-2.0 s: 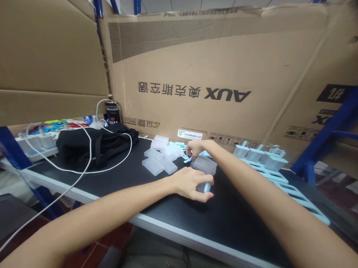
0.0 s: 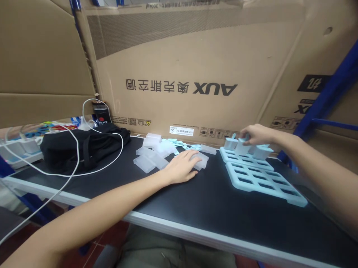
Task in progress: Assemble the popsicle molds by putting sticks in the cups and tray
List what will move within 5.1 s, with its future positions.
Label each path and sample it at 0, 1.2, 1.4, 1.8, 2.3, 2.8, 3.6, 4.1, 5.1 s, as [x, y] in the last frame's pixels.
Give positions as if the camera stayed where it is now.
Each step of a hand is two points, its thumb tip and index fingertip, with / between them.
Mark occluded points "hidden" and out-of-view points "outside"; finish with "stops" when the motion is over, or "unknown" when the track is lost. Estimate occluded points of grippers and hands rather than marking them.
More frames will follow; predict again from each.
translucent popsicle cup: [200, 163] [200, 163] [200, 163] [200, 163] [200, 163] [200, 163] [202, 161] [201, 171] [196, 169]
light blue popsicle stick lid: hidden hidden hidden [189, 147] [194, 142] [214, 162] [214, 159] [218, 169] [207, 158]
translucent popsicle cup: hidden hidden hidden [184, 136] [185, 143] [184, 146] stops
left hand: [197, 171]/[202, 161] [197, 173]/[201, 162] [198, 172]/[201, 161] [183, 141]/[179, 134] [184, 144]/[180, 139] [180, 153]/[178, 154] [211, 157]/[211, 149] [198, 170]/[203, 155] [206, 171]/[205, 149]
right hand: [245, 143]/[242, 140] [209, 152]/[207, 145] [205, 152]/[203, 144] [196, 149]/[191, 147] [198, 144]/[196, 141] [219, 163]/[214, 160] [215, 153]/[216, 157] [215, 171]/[210, 166] [206, 152]/[213, 161]

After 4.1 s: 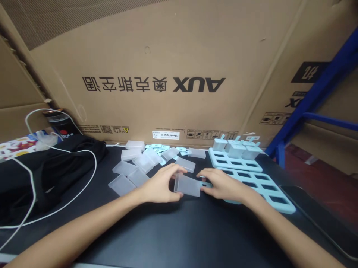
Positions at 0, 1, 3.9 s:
translucent popsicle cup: [188, 185] [183, 186] [184, 199]
light blue popsicle stick lid: [206, 185] [191, 185] [189, 198]
left hand: [182, 195]/[188, 175] [191, 198]/[189, 170] [194, 209]/[195, 193]
right hand: [202, 189]/[197, 180] [189, 180]/[198, 187] unknown

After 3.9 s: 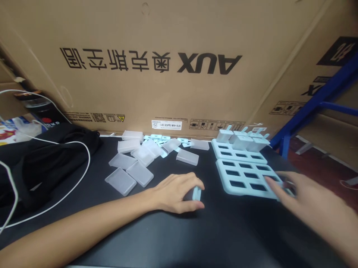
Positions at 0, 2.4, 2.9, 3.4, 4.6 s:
translucent popsicle cup: [189, 194] [199, 180] [199, 180] [200, 182] [240, 165]
light blue popsicle stick lid: [197, 194] [201, 173] [202, 173] [202, 175] [252, 161]
smartphone: hidden hidden hidden [323, 209] [317, 205]
left hand: [203, 207]/[202, 189] [197, 186]/[193, 171] [197, 187]/[194, 172] [197, 188]/[195, 173] [214, 171]/[225, 151]

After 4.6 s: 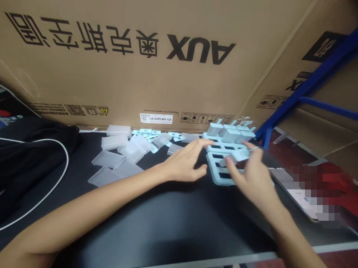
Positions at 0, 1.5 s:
translucent popsicle cup: [230, 159] [214, 134]
light blue popsicle stick lid: [242, 155] [215, 127]
smartphone: [295, 194] [303, 197]
left hand: [205, 166]/[217, 146] [216, 162]/[213, 155]
right hand: [229, 159]/[244, 144] [313, 202]/[322, 192]

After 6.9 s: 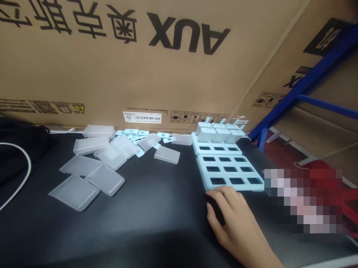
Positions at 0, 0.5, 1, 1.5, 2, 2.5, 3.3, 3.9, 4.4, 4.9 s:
translucent popsicle cup: [167, 155] [167, 155] [164, 158] [169, 179] [172, 177] [180, 175] [183, 173] [181, 174] [183, 179] [169, 196]
light blue popsicle stick lid: hidden hidden hidden hidden hidden [170, 151] [164, 169] [166, 168] [172, 177] [160, 195]
right hand: [210, 205]/[205, 196] [206, 189]/[203, 181] [169, 170]/[170, 167] [174, 186]/[169, 178] [175, 184]/[170, 172] [184, 183]/[176, 170] [186, 182]/[174, 158] [180, 182]/[174, 160] [171, 184]/[172, 160] [157, 210]/[150, 182]

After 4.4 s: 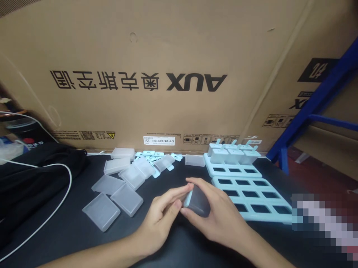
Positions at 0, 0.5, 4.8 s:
translucent popsicle cup: [199, 201] [192, 212] [172, 205]
light blue popsicle stick lid: [189, 199] [186, 209] [182, 221]
left hand: [181, 202]/[190, 188] [181, 214]/[192, 188] unknown
right hand: [188, 206]/[188, 181] [177, 230]/[171, 200] unknown

